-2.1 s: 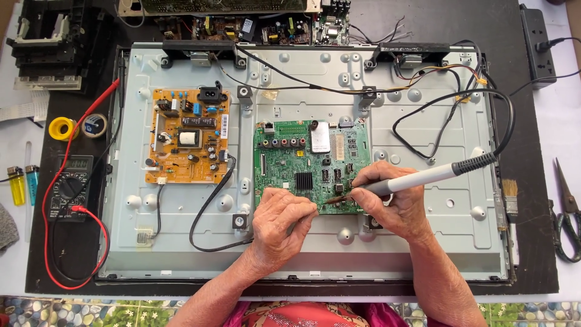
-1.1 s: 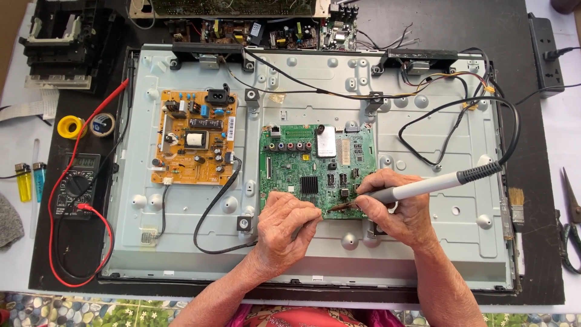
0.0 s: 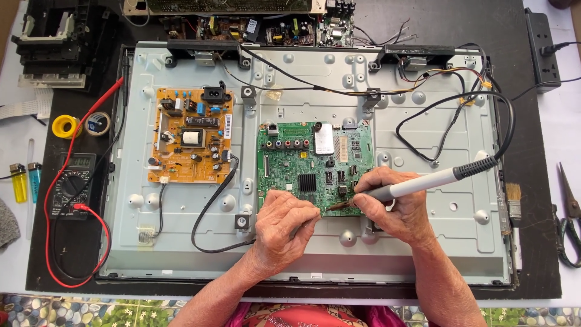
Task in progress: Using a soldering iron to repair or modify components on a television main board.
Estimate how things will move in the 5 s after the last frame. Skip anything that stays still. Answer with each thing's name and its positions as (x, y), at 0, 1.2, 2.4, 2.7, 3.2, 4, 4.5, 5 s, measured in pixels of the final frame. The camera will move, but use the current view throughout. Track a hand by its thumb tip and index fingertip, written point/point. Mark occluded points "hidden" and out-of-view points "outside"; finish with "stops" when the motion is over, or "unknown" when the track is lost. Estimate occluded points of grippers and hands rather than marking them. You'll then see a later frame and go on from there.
white and grey soldering iron: (412, 185) (416, 184) (416, 183) (429, 180) (418, 179) (418, 158) (408, 165) (404, 166)
thin solder wire: (321, 213) (325, 213) (327, 213) (329, 215) (315, 189) (320, 163) (307, 159) (285, 154)
left hand: (318, 212)/(316, 215) (321, 216)/(319, 216) (322, 218)/(319, 218) (326, 217)/(323, 218) (310, 191)/(309, 191) (318, 167)/(318, 166) (305, 164)/(305, 164) (283, 159)/(284, 159)
right hand: (356, 195)/(359, 193) (360, 191)/(362, 192) (361, 191)/(363, 192) (374, 185)/(374, 188) (359, 180)/(361, 181) (356, 149)/(360, 149) (348, 155)/(352, 153) (347, 153)/(348, 150)

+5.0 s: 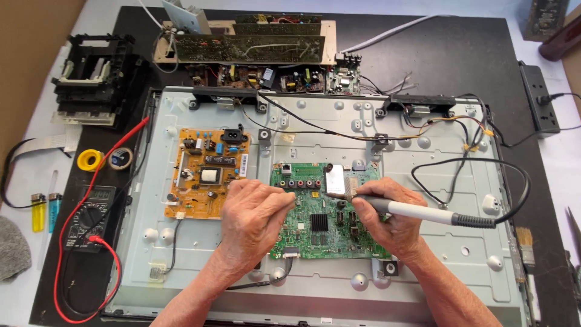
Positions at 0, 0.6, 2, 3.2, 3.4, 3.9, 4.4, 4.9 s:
white and grey soldering iron: (412, 211) (415, 190) (425, 197) (388, 215) (388, 214) stops
left hand: (296, 200)/(296, 200) (303, 192)/(304, 191) (306, 196)/(308, 198) (295, 202)/(293, 202) stops
right hand: (357, 196)/(358, 192) (358, 196)/(358, 191) (358, 191)/(359, 192) (334, 206)/(337, 194) stops

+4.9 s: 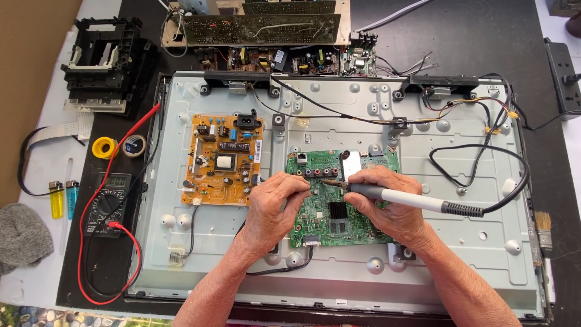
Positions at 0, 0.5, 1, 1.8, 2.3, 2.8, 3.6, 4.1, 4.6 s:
right hand: (346, 190)/(350, 179) (345, 189)/(348, 179) (345, 190)/(348, 181) (346, 192)/(349, 182) (346, 193)/(349, 183) (345, 198)/(350, 188) stops

